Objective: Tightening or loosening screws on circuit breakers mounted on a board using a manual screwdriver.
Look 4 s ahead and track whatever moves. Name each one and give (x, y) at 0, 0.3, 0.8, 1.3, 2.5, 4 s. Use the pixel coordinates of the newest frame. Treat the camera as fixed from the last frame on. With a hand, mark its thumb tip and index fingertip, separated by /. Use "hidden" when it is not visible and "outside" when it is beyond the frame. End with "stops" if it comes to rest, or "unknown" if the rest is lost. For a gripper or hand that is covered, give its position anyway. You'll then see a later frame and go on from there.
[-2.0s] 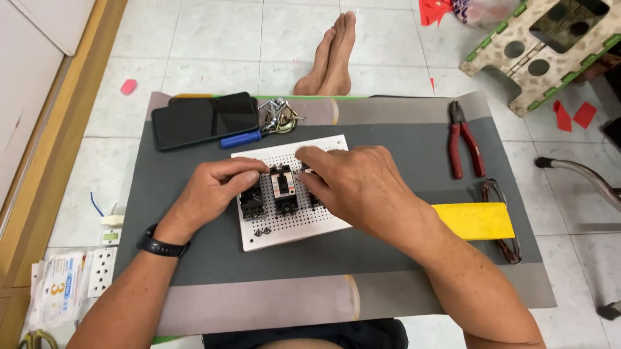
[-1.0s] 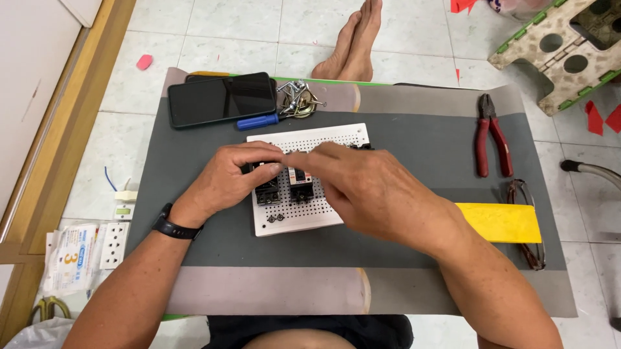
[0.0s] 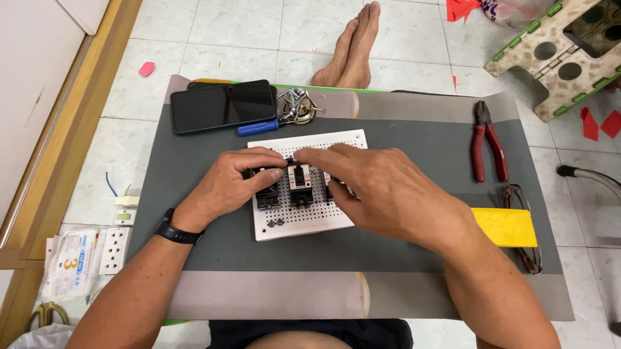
right hand: (333, 182)/(304, 153) (329, 181)/(312, 158) (331, 185)/(304, 161) (325, 176)/(319, 162) (345, 184)/(312, 164) (332, 171)/(315, 157)

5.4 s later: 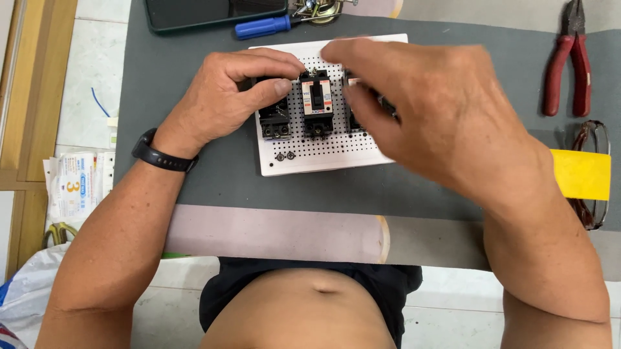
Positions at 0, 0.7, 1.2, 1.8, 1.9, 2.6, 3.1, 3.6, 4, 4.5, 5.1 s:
black screwdriver with light blue cap: hidden hidden hidden hidden hidden hidden hidden (375, 109) (379, 107) (384, 103) (395, 88)
left hand: (287, 89)/(300, 73) (287, 92)/(299, 76) (286, 92)/(298, 76) (281, 104)/(301, 76) (280, 104)/(301, 79) (290, 98)/(300, 84) (289, 100)/(301, 85) stops
right hand: (372, 94)/(335, 62) (373, 110)/(316, 80) (363, 96)/(327, 71) (374, 91)/(335, 53) (364, 93)/(339, 68) (350, 88)/(324, 62) (370, 89)/(330, 71) (368, 99)/(327, 71) (356, 93)/(337, 63) (385, 93)/(346, 62) (373, 89)/(360, 52)

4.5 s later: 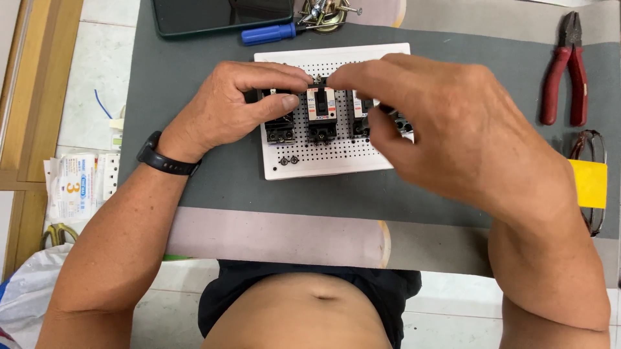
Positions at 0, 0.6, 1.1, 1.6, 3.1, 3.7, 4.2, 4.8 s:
black screwdriver with light blue cap: (386, 110) (397, 95) (379, 113) (382, 107) (374, 114) (394, 98) (384, 98) (384, 99)
right hand: (388, 99)/(351, 69) (376, 95)/(365, 60) (382, 121)/(349, 76) (377, 107)/(346, 81) (384, 112)/(351, 80) (370, 99)/(361, 50) (380, 99)/(345, 55) (380, 102)/(344, 57)

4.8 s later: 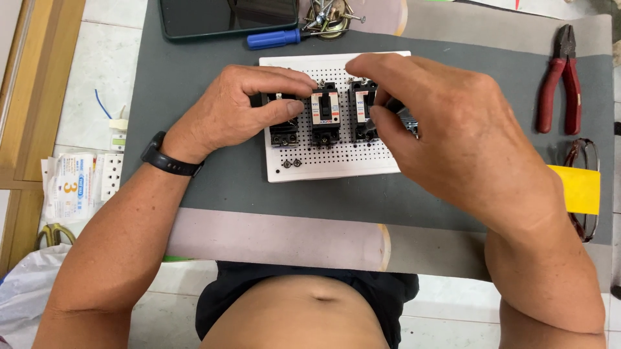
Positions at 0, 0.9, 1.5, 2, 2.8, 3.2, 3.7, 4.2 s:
right hand: (388, 107)/(355, 63) (386, 101)/(349, 47) (383, 105)/(353, 55) (388, 105)/(359, 52) (385, 115)/(363, 79) (379, 105)/(362, 77) (386, 108)/(369, 73) (392, 122)/(351, 82)

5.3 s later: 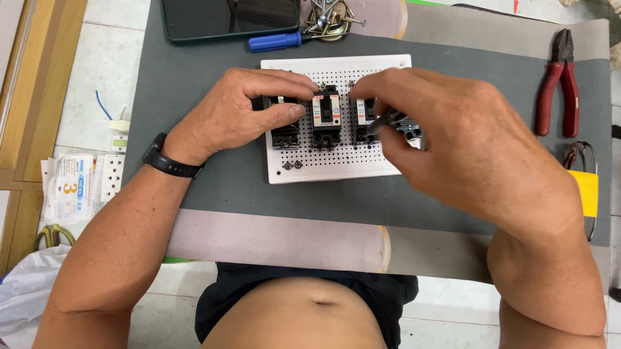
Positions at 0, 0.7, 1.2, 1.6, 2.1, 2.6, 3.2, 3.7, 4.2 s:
black screwdriver with light blue cap: (391, 117) (386, 113) (387, 112) (389, 112) (393, 113) (410, 104) (422, 114) (418, 120) (405, 118)
right hand: (394, 135)/(360, 93) (383, 119)/(352, 81) (380, 123)/(354, 80) (389, 124)/(357, 79) (398, 127)/(357, 82) (386, 116)/(377, 71) (394, 113)/(434, 69) (391, 115)/(431, 70) (399, 119)/(421, 72)

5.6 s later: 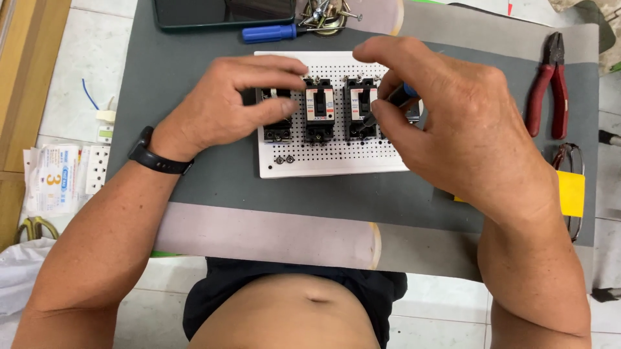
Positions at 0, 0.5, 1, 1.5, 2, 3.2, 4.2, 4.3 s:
blue-handled screwdriver: (280, 32) (280, 32) (280, 35) (280, 37) (243, 20) (355, 115) (353, 108) (353, 108)
black screwdriver with light blue cap: (394, 98) (392, 97) (383, 108) (391, 104) (400, 106) (394, 105) (414, 95) (428, 86)
left hand: (288, 111)/(300, 93) (265, 52)/(270, 26) (261, 56)/(261, 50) (249, 44)/(261, 35) (228, 38)/(239, 17) (358, 137)/(359, 116) (355, 127)/(359, 108) (355, 126)/(359, 109)
right hand: (385, 102)/(364, 55) (382, 103)/(362, 57) (383, 109)/(353, 77) (384, 113)/(359, 79) (393, 107)/(370, 72) (379, 118)/(363, 66) (408, 100)/(386, 50) (417, 93)/(402, 40)

